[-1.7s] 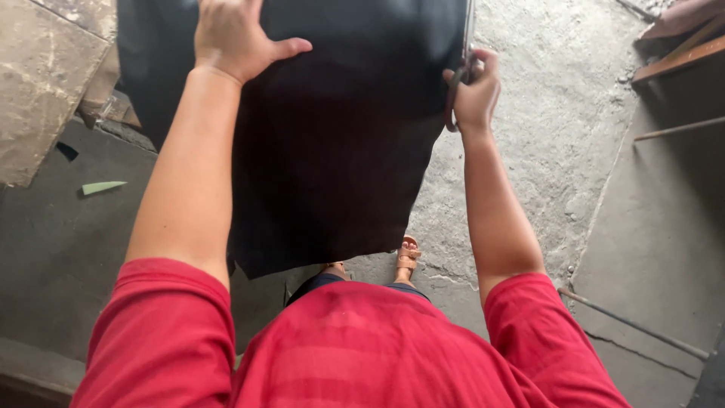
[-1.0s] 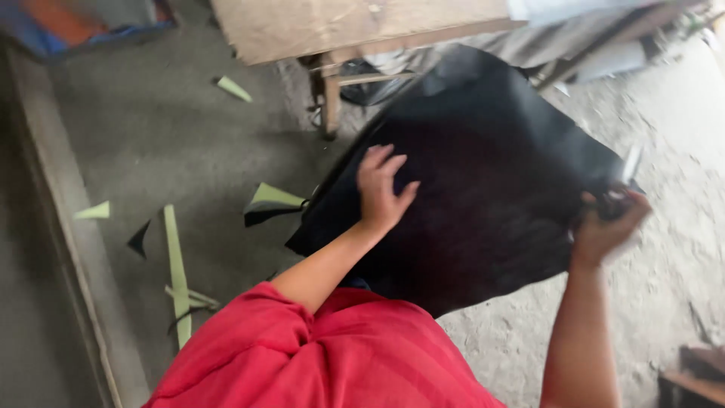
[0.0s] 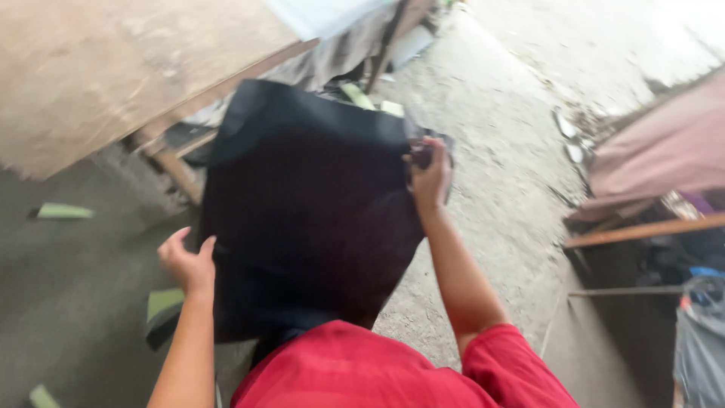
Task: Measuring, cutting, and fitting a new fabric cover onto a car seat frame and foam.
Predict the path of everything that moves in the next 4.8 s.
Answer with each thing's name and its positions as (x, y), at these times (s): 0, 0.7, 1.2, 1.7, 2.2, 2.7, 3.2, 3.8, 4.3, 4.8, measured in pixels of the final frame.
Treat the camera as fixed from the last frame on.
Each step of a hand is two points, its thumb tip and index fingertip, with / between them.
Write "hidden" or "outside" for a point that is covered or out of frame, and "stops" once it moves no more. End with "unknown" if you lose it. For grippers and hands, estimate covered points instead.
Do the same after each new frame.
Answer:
black vinyl sheet: (312, 210) (330, 206) (325, 199) (324, 201) (323, 200) (322, 199) (319, 181) (362, 184) (352, 193) (344, 185)
large metal scissors: (418, 147) (444, 147) (423, 139) (425, 129) (423, 128) (424, 120) (428, 124) (413, 266) (415, 254) (415, 246)
left hand: (212, 236)/(194, 230) (364, 133)/(362, 119) (359, 119)/(354, 119) (350, 114)/(345, 115) (353, 155)/(360, 131) (356, 140)/(361, 115) (385, 184)/(392, 152) (391, 174)/(389, 139) (378, 175)/(389, 137) unknown
right hand: (401, 156)/(425, 140) (421, 156)/(447, 145) (403, 149)/(426, 133) (411, 140)/(430, 125) (410, 139)/(430, 124) (410, 132)/(430, 118) (418, 136)/(437, 123) (401, 270)/(416, 266) (401, 257)/(418, 252) (406, 252)/(418, 245)

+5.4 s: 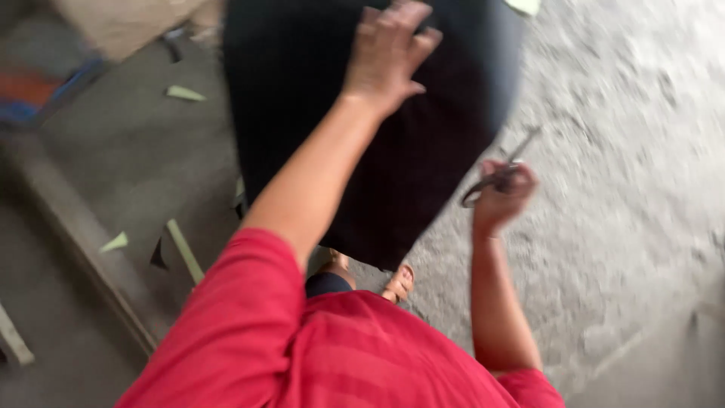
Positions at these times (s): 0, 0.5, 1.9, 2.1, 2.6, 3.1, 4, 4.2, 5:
black vinyl sheet: (351, 96) (345, 90) (327, 102) (328, 100) (316, 83) (352, 63) (444, 56) (450, 65) (436, 58)
large metal scissors: (506, 170) (467, 57) (461, 73) (461, 71) (466, 50) (469, 34) (460, 184) (458, 181) (471, 164)
left hand: (424, 96)/(434, 35) (442, 50)/(456, 28) (248, 160)/(244, 161) (244, 155)/(241, 159) (257, 107)/(253, 101) (458, 49)/(458, 34) (498, 68)/(489, 11) (490, 71)/(478, 16) (490, 99)/(498, 43)
right hand: (485, 165)/(515, 167) (461, 69)/(470, 45) (459, 84)/(467, 66) (458, 87)/(469, 63) (461, 73)/(478, 42) (464, 62)/(484, 31) (447, 185)/(467, 175) (445, 183)/(467, 173) (455, 167)/(479, 156)

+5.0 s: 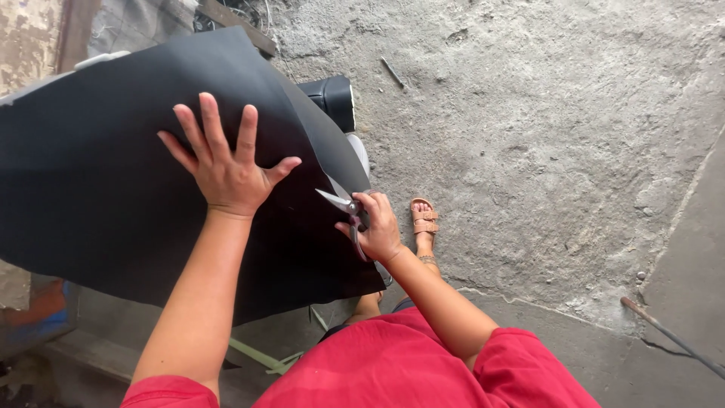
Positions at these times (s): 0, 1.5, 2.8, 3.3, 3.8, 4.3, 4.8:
black vinyl sheet: (187, 193) (170, 198) (146, 219) (139, 222) (141, 235) (144, 230) (134, 244)
large metal scissors: (353, 209) (337, 194) (321, 186) (332, 190) (327, 191) (317, 183) (316, 177)
left hand: (300, 160)/(249, 108) (281, 160)/(262, 115) (286, 177)/(252, 131) (287, 174)/(250, 131) (287, 180)/(253, 138) (288, 181)/(253, 142) (262, 176)/(234, 144)
right hand: (338, 224)/(355, 195) (320, 213)/(344, 182) (309, 204)/(328, 165) (314, 211)/(336, 170) (310, 212)/(334, 171) (303, 205)/(324, 171) (303, 202)/(329, 171)

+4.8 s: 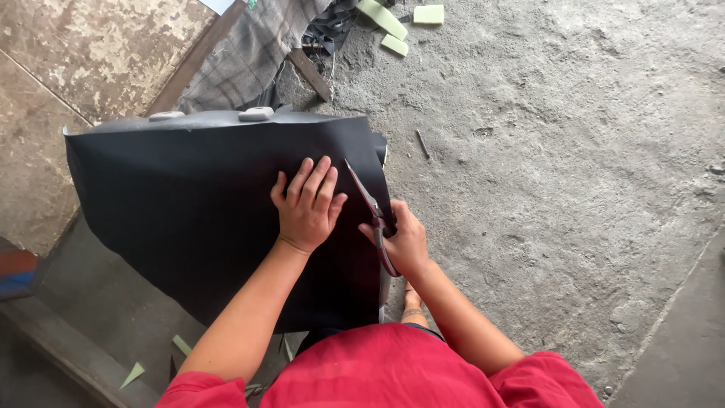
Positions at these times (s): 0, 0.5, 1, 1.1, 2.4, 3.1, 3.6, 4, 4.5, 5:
black vinyl sheet: (238, 221) (224, 235) (216, 233) (219, 234) (236, 217) (259, 226) (252, 229) (244, 231) (237, 229) (233, 245)
large metal scissors: (375, 211) (376, 214) (376, 200) (377, 198) (396, 265) (377, 258) (380, 255) (384, 252) (380, 240) (386, 216)
white-backed vinyl offcut: hidden hidden (358, 148) (359, 149) (416, 254) (401, 247) (401, 246) (404, 241) (401, 231) (404, 204)
left hand: (345, 198)/(336, 170) (341, 198)/(335, 180) (341, 199)/(335, 182) (341, 200)/(335, 183) (356, 211)/(336, 174) (361, 226)/(335, 176) (363, 227)/(338, 177) (365, 228)/(340, 177) (364, 226)/(340, 176) (347, 235)/(341, 207)
right hand: (360, 228)/(386, 210) (359, 228)/(388, 206) (358, 216)/(385, 191) (358, 216)/(385, 189) (380, 273)/(404, 248) (362, 271)/(386, 248) (362, 268)/(390, 243) (366, 265)/(392, 242) (362, 256)/(390, 232) (370, 233)/(393, 208)

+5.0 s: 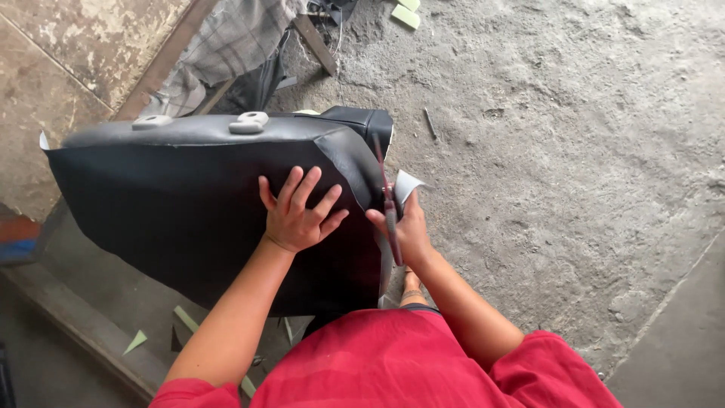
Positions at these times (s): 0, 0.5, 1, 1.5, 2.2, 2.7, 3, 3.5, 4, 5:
black vinyl sheet: (227, 221) (228, 213) (227, 218) (231, 209) (231, 197) (224, 211) (223, 217) (226, 215) (227, 208) (224, 206)
large metal scissors: (387, 197) (380, 193) (383, 192) (407, 222) (379, 216) (381, 224) (379, 225) (388, 236) (383, 225) (452, 215)
white-backed vinyl offcut: (407, 185) (405, 175) (405, 176) (426, 200) (400, 209) (404, 214) (402, 215) (410, 226) (403, 216) (474, 213)
left hand: (346, 215)/(341, 185) (343, 214)/(330, 181) (326, 206)/(313, 172) (336, 182)/(310, 137) (352, 172)/(324, 114) (350, 184)/(322, 127) (350, 188)/(322, 133) (351, 186)/(322, 131) (353, 178)/(323, 124) (350, 172)/(320, 116)
right hand: (370, 214)/(395, 189) (353, 219)/(387, 185) (353, 221)/(389, 182) (386, 233)/(410, 209) (359, 234)/(390, 204) (357, 239)/(392, 211) (356, 241)/(389, 213) (369, 252)/(398, 222) (363, 244)/(391, 212) (429, 217)/(445, 213)

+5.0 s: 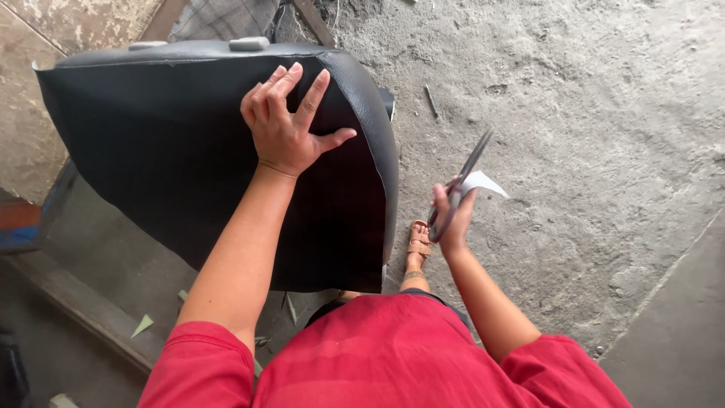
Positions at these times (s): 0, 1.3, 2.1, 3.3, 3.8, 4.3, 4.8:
black vinyl sheet: (227, 170) (280, 138) (270, 140) (263, 100) (261, 103) (260, 108) (260, 109)
large metal scissors: (459, 185) (387, 209) (399, 201) (389, 199) (390, 197) (390, 193) (390, 187)
white-backed vinyl offcut: (480, 184) (399, 202) (416, 178) stops
left hand: (356, 134)/(324, 73) (366, 109)/(336, 42) (364, 103)/(333, 35) (362, 53)/outside (364, 56)/outside (365, 59)/(323, 3) (366, 63)/(326, 2)
right hand: (436, 187)/(452, 183) (369, 224)/(396, 210) (379, 218)/(404, 193) (371, 213)/(395, 193) (372, 211)/(395, 191) (373, 208)/(395, 189) (373, 201)/(395, 182)

